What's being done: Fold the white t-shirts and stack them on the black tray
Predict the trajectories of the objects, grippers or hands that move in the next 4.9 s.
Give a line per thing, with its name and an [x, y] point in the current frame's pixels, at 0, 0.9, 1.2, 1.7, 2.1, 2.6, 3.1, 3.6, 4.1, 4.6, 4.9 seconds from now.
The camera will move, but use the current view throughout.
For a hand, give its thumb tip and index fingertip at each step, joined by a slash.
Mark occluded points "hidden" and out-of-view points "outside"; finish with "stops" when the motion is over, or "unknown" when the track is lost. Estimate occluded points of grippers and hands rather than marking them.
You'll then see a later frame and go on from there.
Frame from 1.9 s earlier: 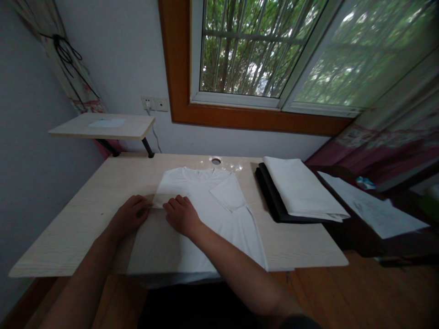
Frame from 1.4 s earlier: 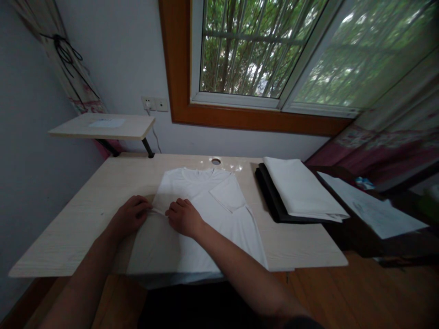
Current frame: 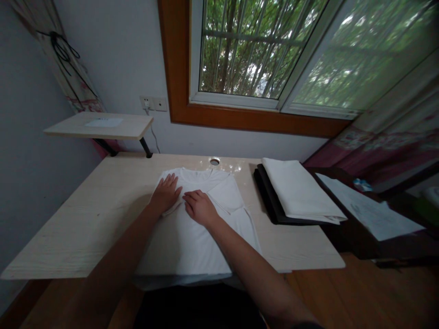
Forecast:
white t-shirt: [198, 221] [198, 221] [198, 221] [201, 218] [203, 215] [204, 212] [205, 212] [205, 212] [201, 209] stops
right hand: [187, 204]/[182, 198] [198, 198]/[191, 190] [220, 186]/[222, 177] unknown

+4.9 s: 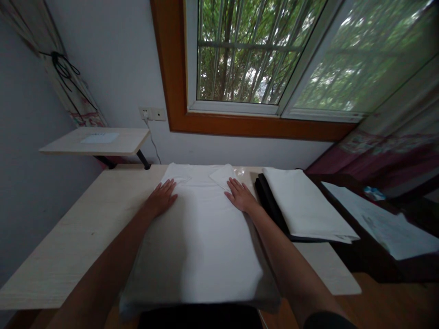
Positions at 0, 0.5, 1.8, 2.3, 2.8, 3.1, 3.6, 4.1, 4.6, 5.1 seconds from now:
left hand: [175, 196]/[176, 184] [177, 192]/[179, 181] [149, 230]/[152, 229] [182, 213]/[180, 200] [181, 204]/[180, 192] [177, 207]/[178, 196] [160, 224]/[164, 211] [145, 269]/[158, 252] [187, 227]/[190, 212] [164, 237]/[167, 220]
right hand: [227, 193]/[227, 182] [228, 187]/[228, 178] [236, 222]/[232, 209] [213, 210]/[216, 196] [212, 202]/[215, 190] [218, 204]/[218, 194] [242, 221]/[240, 209] [245, 248]/[242, 227] [197, 229]/[200, 212] [242, 230]/[241, 217]

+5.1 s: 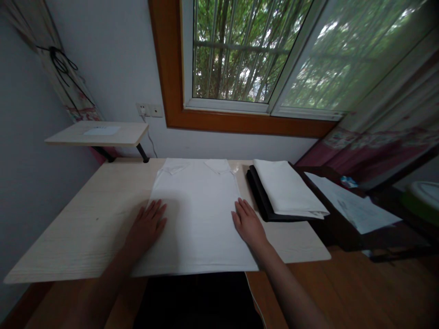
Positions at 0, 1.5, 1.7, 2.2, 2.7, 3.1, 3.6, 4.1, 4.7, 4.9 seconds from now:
white t-shirt: [197, 209] [195, 211] [195, 211] [179, 208] [179, 209] [184, 212] [189, 211] [189, 213] [187, 211] [181, 210]
left hand: [164, 221]/[166, 207] [151, 224]/[145, 233] [154, 216]/[152, 223] [159, 203]/[160, 208] [161, 205]/[162, 208] [161, 209]/[162, 216] [161, 214]/[159, 223] [179, 216]/[178, 219] [186, 224]/[176, 226] [164, 229]/[159, 231]
right hand: [234, 213]/[233, 202] [242, 219]/[240, 212] [239, 217]/[237, 212] [181, 217]/[174, 206] [205, 205]/[202, 204] [210, 215]/[210, 220] [226, 196]/[222, 197] [235, 174]/[234, 172] [231, 161]/[230, 163] [214, 150]/[211, 152]

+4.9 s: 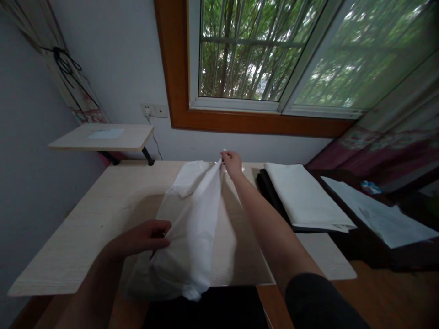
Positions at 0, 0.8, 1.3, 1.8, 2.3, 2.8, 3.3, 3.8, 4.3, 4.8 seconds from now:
white t-shirt: [188, 219] [191, 222] [209, 225] [205, 232] [203, 232] [203, 231] [203, 231] [202, 231] [201, 231] [197, 230]
left hand: [171, 243]/[166, 244] [173, 215]/[174, 218] [195, 228]/[199, 230] [183, 208]/[183, 210] [189, 214]/[186, 211] [190, 214]/[186, 211] [188, 214]/[186, 210] [187, 214]/[185, 212] [184, 210]/[180, 209] [175, 210]/[174, 203]
right hand: [222, 153]/[219, 154] [214, 200]/[213, 196] [237, 206]/[230, 201] [228, 217]/[225, 215] [210, 187]/[204, 185] [201, 183]/[198, 183] [204, 180]/[198, 176] [201, 183]/[199, 180] [201, 170]/[198, 170] [189, 170]/[187, 165]

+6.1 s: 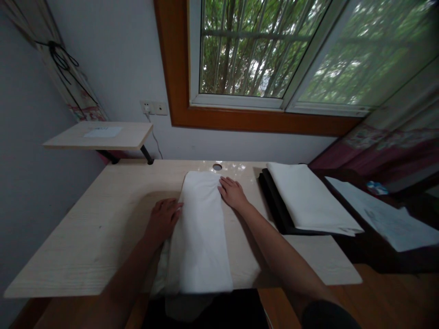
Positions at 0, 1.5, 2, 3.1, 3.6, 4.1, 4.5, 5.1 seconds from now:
white t-shirt: [199, 228] [201, 221] [200, 220] [202, 212] [203, 212] [201, 200] [202, 202] [205, 204]
left hand: [179, 211]/[183, 205] [186, 185]/[189, 176] [186, 189]/[190, 184] [186, 191]/[190, 185] [183, 211]/[188, 202] [183, 196]/[186, 189] [183, 225]/[186, 220] [182, 246]/[185, 240]
right hand: [220, 188]/[219, 182] [214, 178]/[214, 170] [215, 202]/[212, 193] [219, 197]/[215, 189] [228, 223]/[222, 212] [224, 206]/[218, 199] [230, 231]/[228, 230] [240, 237]/[240, 235]

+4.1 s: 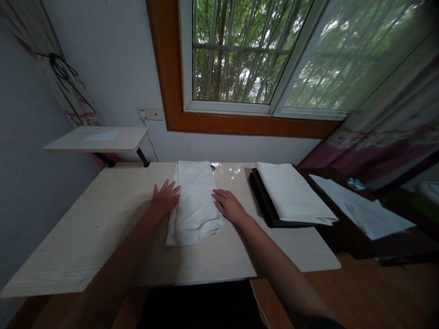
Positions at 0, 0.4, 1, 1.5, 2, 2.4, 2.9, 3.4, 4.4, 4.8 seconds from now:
white t-shirt: [195, 199] [195, 200] [198, 202] [199, 201] [201, 203] [202, 202] [202, 203] [203, 205] [200, 203] [196, 202]
left hand: [178, 196]/[181, 189] [178, 222]/[180, 218] [177, 241]/[180, 236] [178, 244]/[183, 239] [173, 233]/[178, 231] [176, 209]/[181, 201] [181, 193]/[185, 189] [182, 189]/[183, 181] [191, 201]/[192, 188] [183, 208]/[185, 206]
right hand: [216, 204]/[211, 197] [222, 225]/[220, 225] [231, 231]/[231, 229] [232, 236]/[228, 231] [240, 235]/[232, 229] [201, 238]/[197, 235] [191, 249]/[186, 248] [195, 256]/[189, 253] [188, 248]/[181, 254] [174, 253]/[166, 261]

